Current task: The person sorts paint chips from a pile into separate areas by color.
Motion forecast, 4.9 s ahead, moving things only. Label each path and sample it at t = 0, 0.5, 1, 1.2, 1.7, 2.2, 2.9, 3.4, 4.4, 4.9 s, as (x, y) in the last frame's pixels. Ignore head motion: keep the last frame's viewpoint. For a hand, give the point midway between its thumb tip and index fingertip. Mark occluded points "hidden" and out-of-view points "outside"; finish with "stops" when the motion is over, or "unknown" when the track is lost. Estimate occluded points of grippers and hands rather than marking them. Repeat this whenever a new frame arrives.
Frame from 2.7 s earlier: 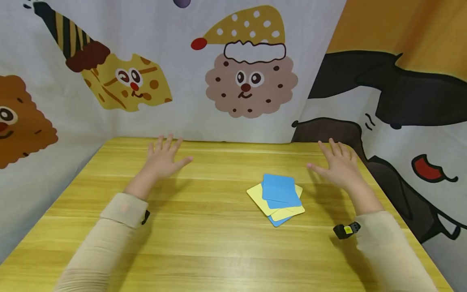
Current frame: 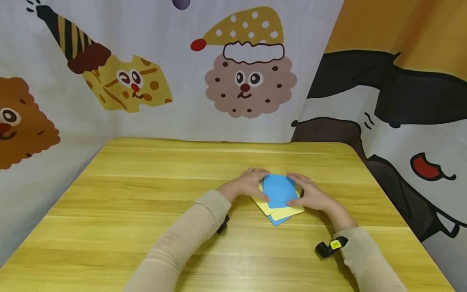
blue paint chip: (279, 188) (279, 189) (279, 190) (280, 190) (279, 187) (264, 182) (231, 178) (218, 177) stops
left hand: (272, 186) (273, 189) (274, 190) (274, 190) (276, 189) (259, 183) (227, 179) (215, 178) stops
right hand: (288, 189) (288, 191) (287, 192) (287, 192) (287, 188) (272, 183) (238, 179) (225, 177) stops

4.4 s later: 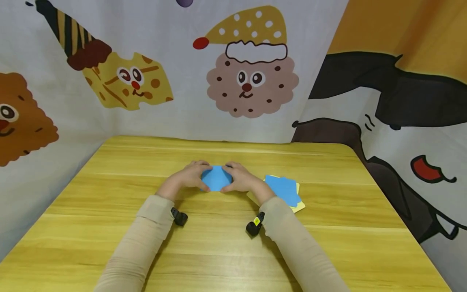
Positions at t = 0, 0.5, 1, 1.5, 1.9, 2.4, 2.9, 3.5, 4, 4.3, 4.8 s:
blue paint chip: (282, 191) (282, 191) (282, 191) (282, 191) (282, 191) (284, 193) (284, 192) (283, 190) (270, 186) (255, 182) (234, 179)
left hand: (213, 179) (213, 175) (230, 176) (254, 181) (270, 185) (275, 189) (275, 191) (274, 190) (261, 186) (247, 182) (227, 179)
right hand: (221, 178) (223, 178) (242, 177) unknown

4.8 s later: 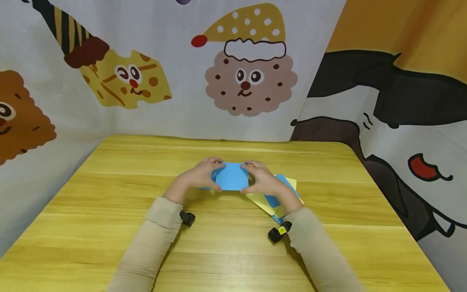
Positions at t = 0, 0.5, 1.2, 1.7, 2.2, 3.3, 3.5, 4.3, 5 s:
blue paint chip: (232, 177) (217, 174) (213, 178) stops
left hand: (226, 177) (211, 175) (207, 178) (211, 173) (224, 177) (268, 191) (270, 192) stops
right hand: (241, 178) (226, 175) (222, 178) (226, 177) (238, 176) (279, 188) (279, 188) (280, 191) (278, 192)

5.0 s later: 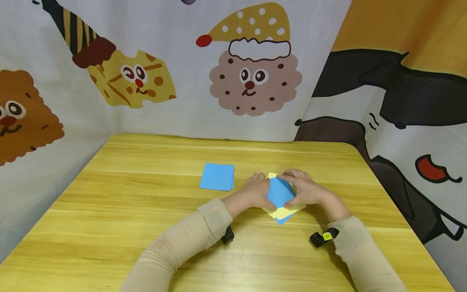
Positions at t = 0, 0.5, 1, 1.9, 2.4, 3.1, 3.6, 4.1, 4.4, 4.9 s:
blue paint chip: (281, 191) (280, 192) (275, 188) (237, 177) (222, 173) (217, 176) stops
left hand: (274, 195) (274, 194) (270, 189) (234, 177) (219, 173) (213, 175) (212, 177) (220, 175) (231, 179) unknown
right hand: (282, 192) (281, 191) (277, 187) (242, 175) (228, 173) (222, 175) (222, 176) (230, 176) (240, 178) (261, 183)

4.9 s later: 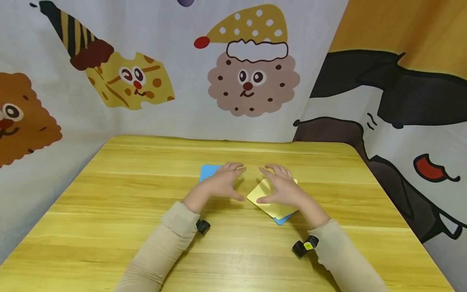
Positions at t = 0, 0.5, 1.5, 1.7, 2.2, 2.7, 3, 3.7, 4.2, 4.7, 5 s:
yellow paint chip: (269, 198) (269, 198) (269, 198) (269, 198) (275, 199) (277, 198) (276, 198) (274, 199) (268, 196) (257, 189) (245, 184)
right hand: (260, 184) (280, 186) (290, 190) (290, 190) (289, 190) (285, 198) (281, 200) (281, 201) (278, 199) (267, 192) (256, 187)

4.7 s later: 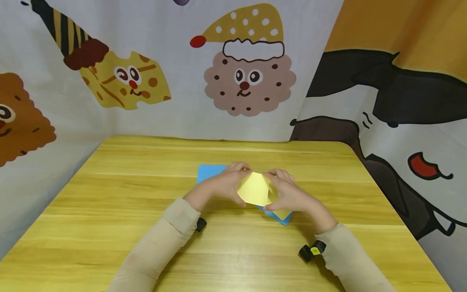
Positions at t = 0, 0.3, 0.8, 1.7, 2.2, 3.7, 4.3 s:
yellow paint chip: (254, 189) (243, 185) (224, 180) (213, 200) (212, 212) (207, 216) (207, 216)
left hand: (251, 189) (239, 185) (221, 180) (209, 200) (208, 214) (240, 205) (269, 192)
right hand: (264, 191) (253, 187) (234, 181) (222, 201) (221, 214) (261, 203) (284, 191)

